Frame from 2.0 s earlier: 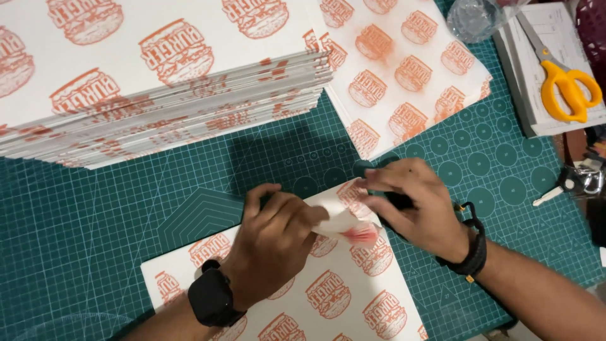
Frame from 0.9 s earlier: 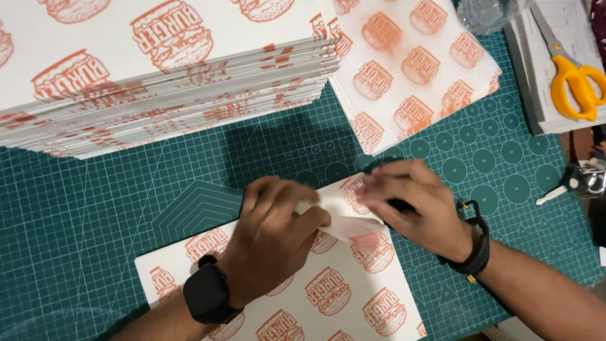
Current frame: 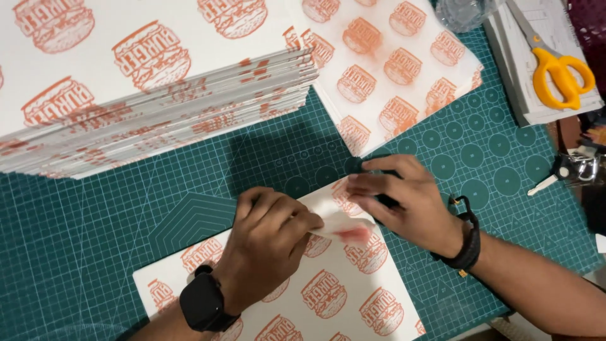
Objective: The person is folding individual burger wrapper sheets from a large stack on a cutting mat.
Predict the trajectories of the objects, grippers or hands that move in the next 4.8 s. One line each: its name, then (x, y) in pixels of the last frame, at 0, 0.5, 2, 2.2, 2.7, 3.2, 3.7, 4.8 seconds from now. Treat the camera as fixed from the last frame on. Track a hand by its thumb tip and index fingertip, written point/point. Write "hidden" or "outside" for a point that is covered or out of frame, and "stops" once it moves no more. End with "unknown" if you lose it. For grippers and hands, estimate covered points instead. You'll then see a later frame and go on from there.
right hand: (353, 201)/(354, 184) (354, 201)/(356, 176) (354, 202)/(353, 180) (359, 207)/(356, 194) (358, 208)/(353, 194) (356, 212)/(356, 199) (358, 207)/(358, 192) (363, 204)/(368, 193)

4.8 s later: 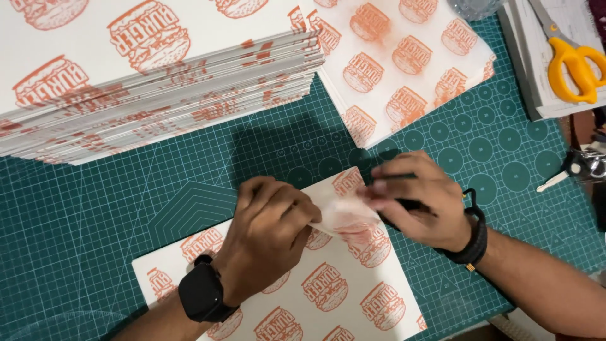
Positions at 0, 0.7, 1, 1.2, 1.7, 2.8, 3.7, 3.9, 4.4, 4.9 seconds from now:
right hand: (367, 197)/(372, 186) (356, 197)/(358, 169) (370, 210)/(369, 194) (361, 193)/(364, 169) (357, 195)/(358, 173) (360, 207)/(366, 188) (359, 196)/(364, 167) (359, 199)/(363, 175) (362, 193)/(364, 172) (363, 199)/(368, 178)

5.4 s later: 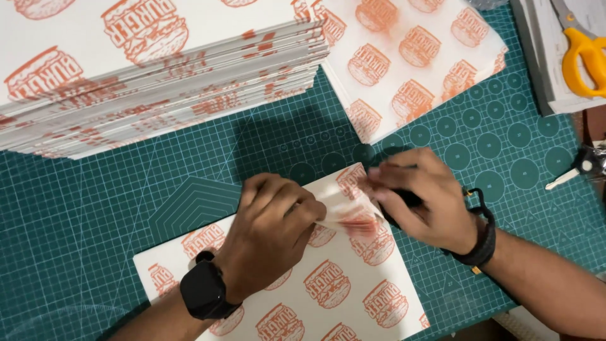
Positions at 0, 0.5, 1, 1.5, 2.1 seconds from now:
right hand: (374, 194)/(374, 177) (373, 204)/(375, 195) (369, 205)/(374, 192) (368, 203)/(373, 187) (377, 207)/(378, 196)

